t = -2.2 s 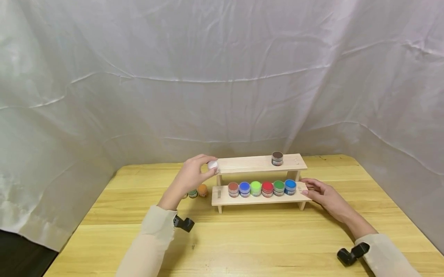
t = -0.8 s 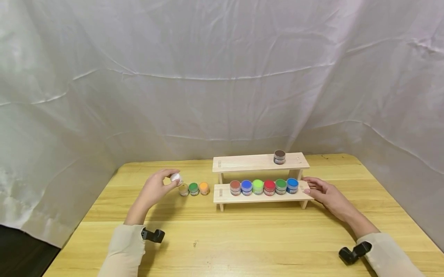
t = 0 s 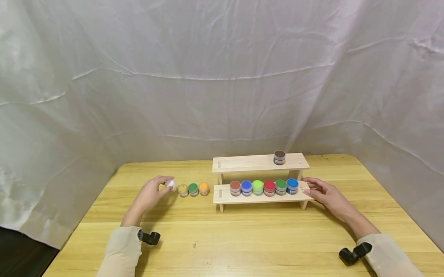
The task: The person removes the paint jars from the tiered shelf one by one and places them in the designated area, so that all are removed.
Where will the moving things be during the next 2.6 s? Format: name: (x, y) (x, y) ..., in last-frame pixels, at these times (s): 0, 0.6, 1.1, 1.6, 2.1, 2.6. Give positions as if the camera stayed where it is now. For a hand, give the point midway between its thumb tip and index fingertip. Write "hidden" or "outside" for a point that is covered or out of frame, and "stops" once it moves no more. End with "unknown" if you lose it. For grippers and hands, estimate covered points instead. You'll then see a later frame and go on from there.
left hand: (174, 182) (176, 187) (178, 187) (179, 182) (185, 180) (203, 173)

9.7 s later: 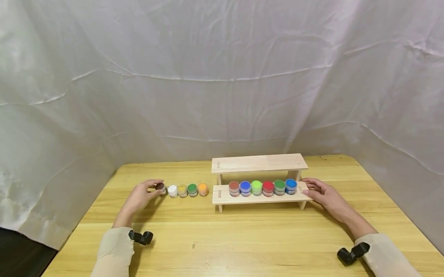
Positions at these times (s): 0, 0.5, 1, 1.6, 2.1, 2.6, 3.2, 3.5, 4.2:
left hand: (164, 185) (166, 188) (167, 188) (169, 182) (181, 179) (203, 181) (229, 183) (236, 184) (238, 190)

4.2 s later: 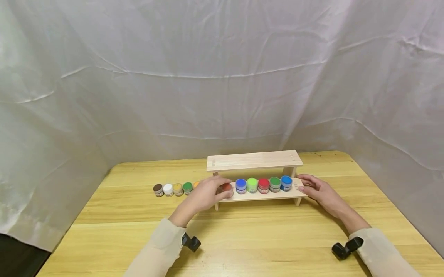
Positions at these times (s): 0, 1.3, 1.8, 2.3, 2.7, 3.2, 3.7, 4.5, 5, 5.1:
reddish-brown-lidded paint jar: (227, 190) (196, 195) (197, 200) (197, 204) stops
left hand: (234, 188) (203, 196) (203, 201) (203, 203) (204, 200) (208, 195) (228, 187) (245, 184) stops

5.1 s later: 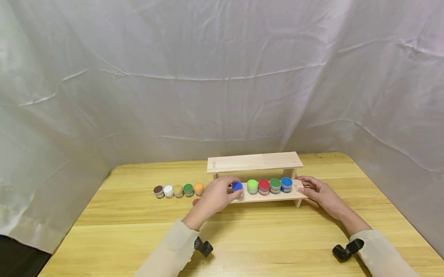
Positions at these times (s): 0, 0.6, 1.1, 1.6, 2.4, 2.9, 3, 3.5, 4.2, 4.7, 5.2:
royal blue-lidded paint jar: (237, 189) (216, 194) (198, 194) (186, 195) (183, 202) (186, 205) stops
left hand: (243, 188) (222, 192) (205, 192) (191, 193) (190, 200) (192, 203) (192, 204) (192, 202) (203, 195) (223, 189) (243, 185)

